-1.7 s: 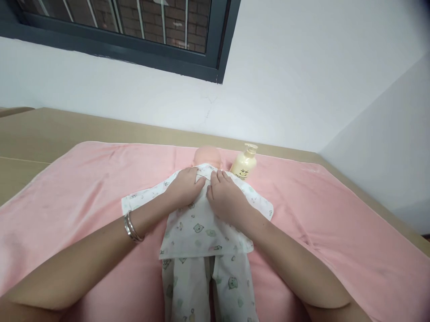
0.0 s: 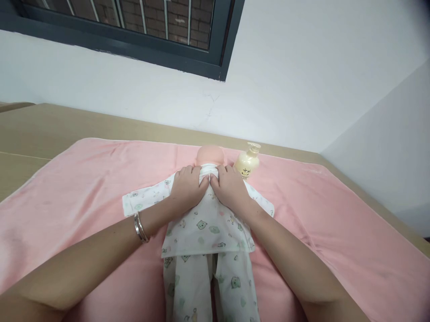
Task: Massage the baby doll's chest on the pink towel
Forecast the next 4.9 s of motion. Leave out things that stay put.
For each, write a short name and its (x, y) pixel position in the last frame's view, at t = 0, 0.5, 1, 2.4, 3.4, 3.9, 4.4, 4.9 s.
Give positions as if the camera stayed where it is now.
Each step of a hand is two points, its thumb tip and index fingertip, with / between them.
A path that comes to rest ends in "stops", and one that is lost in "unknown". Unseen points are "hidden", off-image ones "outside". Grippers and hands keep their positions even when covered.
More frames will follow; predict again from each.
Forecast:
left hand: (204, 176)/(201, 175) (203, 176)/(202, 172) (196, 176)/(200, 162) (203, 163)/(208, 148) (228, 123)/(235, 133) (198, 139)/(215, 140) (181, 130)/(212, 130) (200, 152)/(222, 154)
right hand: (213, 175)/(217, 174) (213, 175)/(216, 174) (215, 175)/(211, 162) (255, 152)/(250, 135) (245, 156)/(247, 140) (241, 155)/(246, 145) (241, 157)/(247, 142) (227, 159)/(227, 139)

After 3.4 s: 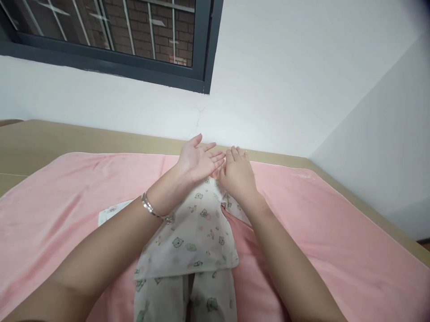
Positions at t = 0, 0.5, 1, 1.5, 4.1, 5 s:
left hand: (205, 135)/(217, 143) (166, 153)/(189, 152) (134, 147)/(173, 145) (154, 168)/(188, 167) (156, 183)/(191, 178) (176, 182)/(183, 179)
right hand: (226, 166)/(229, 150) (223, 165)/(228, 154) (222, 167)/(229, 152) (196, 172)/(200, 151) outside/(96, 271) (186, 197)/(194, 180)

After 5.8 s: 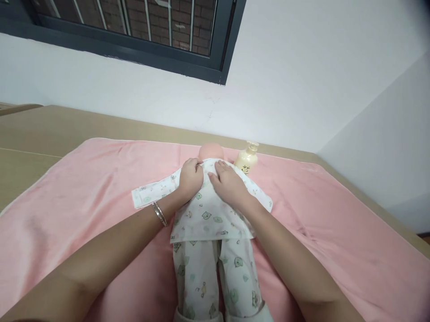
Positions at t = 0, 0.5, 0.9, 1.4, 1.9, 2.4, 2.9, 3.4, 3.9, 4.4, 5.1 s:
left hand: (198, 166)/(205, 165) (208, 169)/(206, 172) (209, 177)/(207, 178) (210, 172)/(204, 176) (210, 171)/(207, 174) (209, 168)/(207, 170) (208, 170)/(204, 170) (209, 169)/(206, 173) (208, 169)/(205, 175) (208, 170)/(206, 176) (206, 169)/(206, 171)
right hand: (211, 173)/(215, 165) (217, 173)/(220, 179) (216, 170)/(219, 174) (218, 168)/(219, 173) (218, 172)/(219, 175) (216, 169)/(218, 161) (214, 170)/(217, 161) (216, 172)/(219, 176) (216, 172)/(219, 176) (214, 171)/(219, 167) (214, 170)/(216, 165)

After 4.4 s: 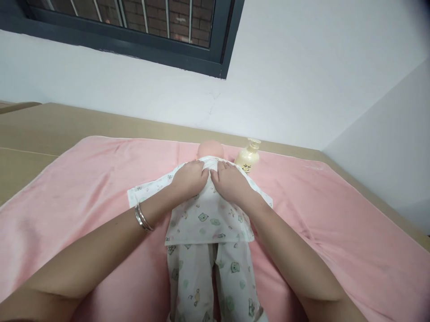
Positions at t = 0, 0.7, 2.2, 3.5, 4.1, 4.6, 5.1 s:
left hand: (206, 169)/(204, 175) (204, 168)/(204, 170) (204, 168)/(203, 165) (203, 168)/(203, 165) (203, 168)/(203, 165) (203, 168)/(203, 166) (205, 169)/(204, 170)

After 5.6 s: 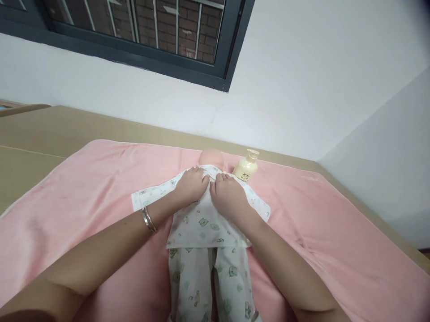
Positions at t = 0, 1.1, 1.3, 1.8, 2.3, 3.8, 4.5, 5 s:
right hand: (214, 181)/(217, 179) (215, 176)/(219, 178) (215, 176)/(220, 178) (215, 175)/(220, 177) (215, 175)/(221, 176) (221, 176)/(220, 181) (222, 168)/(221, 177) (220, 170)/(220, 177)

